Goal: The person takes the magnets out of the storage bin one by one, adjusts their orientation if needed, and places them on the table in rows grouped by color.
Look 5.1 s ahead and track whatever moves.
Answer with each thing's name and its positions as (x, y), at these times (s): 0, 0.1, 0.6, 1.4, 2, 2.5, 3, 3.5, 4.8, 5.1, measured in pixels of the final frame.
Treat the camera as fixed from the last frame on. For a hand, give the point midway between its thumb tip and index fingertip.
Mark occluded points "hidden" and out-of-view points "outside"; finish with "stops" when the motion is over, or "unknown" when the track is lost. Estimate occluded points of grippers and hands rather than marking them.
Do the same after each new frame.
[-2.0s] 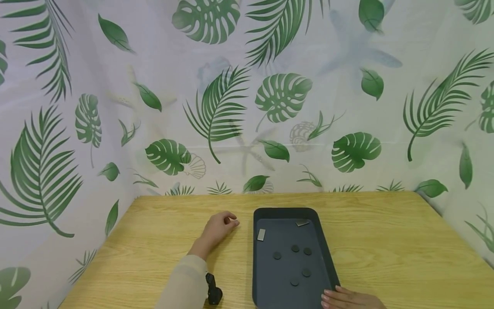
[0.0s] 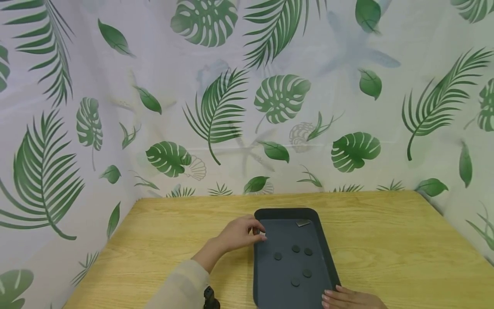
black round magnet: (278, 257) (278, 257) (278, 257) (278, 257) (279, 257) (279, 258) (279, 251) (274, 243) (253, 236) (246, 234)
left hand: (272, 229) (273, 231) (281, 241) (283, 248) (283, 249) (284, 250) (282, 242) (279, 236) (261, 231) (255, 229)

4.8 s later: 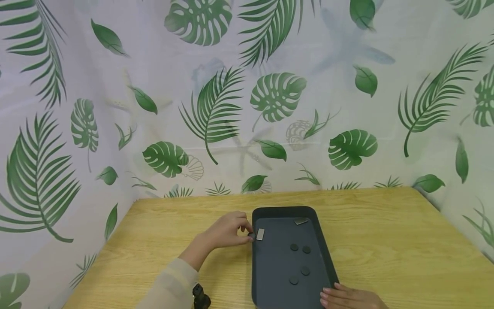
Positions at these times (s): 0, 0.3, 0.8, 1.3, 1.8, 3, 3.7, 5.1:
black round magnet: (252, 235) (244, 233) (233, 231) (222, 227) (217, 227) (221, 224) stops
left hand: (259, 230) (253, 228) (242, 225) (232, 222) (228, 222) (230, 217) (225, 217) (253, 222)

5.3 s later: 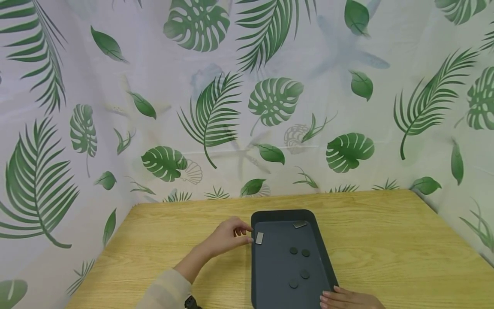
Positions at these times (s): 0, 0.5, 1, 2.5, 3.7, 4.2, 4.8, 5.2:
black round magnet: (293, 284) (293, 284) (293, 284) (295, 285) (270, 252) (246, 242) (225, 227) (210, 221)
left hand: (259, 229) (278, 248) (293, 265) (299, 274) (277, 246) (256, 237) (235, 224) (221, 217)

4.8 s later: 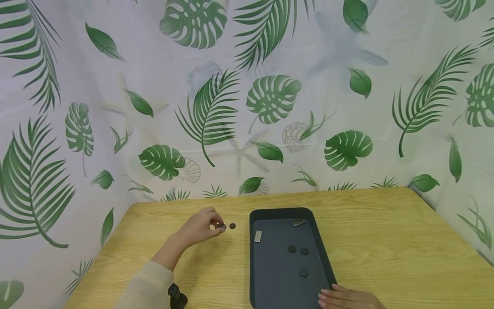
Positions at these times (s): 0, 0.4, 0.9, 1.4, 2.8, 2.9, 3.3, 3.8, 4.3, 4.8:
black round magnet: (223, 226) (208, 219) (203, 219) (202, 225) stops
left hand: (234, 222) (220, 215) (215, 215) (214, 220) (221, 215) (222, 215) (228, 214) (240, 215) (255, 218) (271, 224)

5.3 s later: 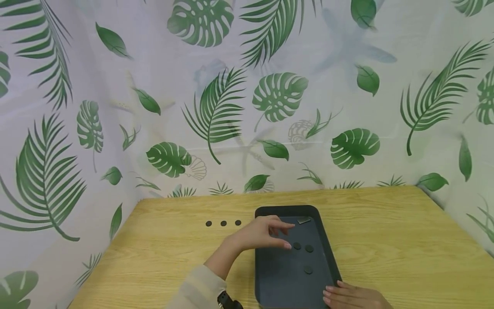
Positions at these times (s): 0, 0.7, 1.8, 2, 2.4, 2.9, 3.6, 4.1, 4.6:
black round magnet: (308, 270) (308, 270) (308, 275) (307, 276) (305, 275) (298, 262) (279, 246) (259, 236) (244, 232)
left hand: (296, 230) (309, 250) (311, 265) (309, 266) (307, 264) (301, 254) (284, 239) (267, 230) (254, 225)

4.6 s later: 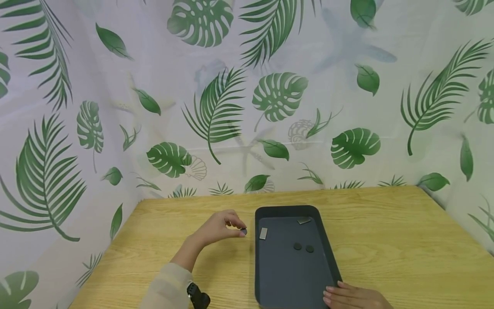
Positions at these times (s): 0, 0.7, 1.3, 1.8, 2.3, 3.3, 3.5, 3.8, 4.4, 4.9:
left hand: (254, 225) (248, 228) (248, 229) (248, 229) (245, 224) (267, 213) (276, 213) (289, 215) (301, 227) (302, 235)

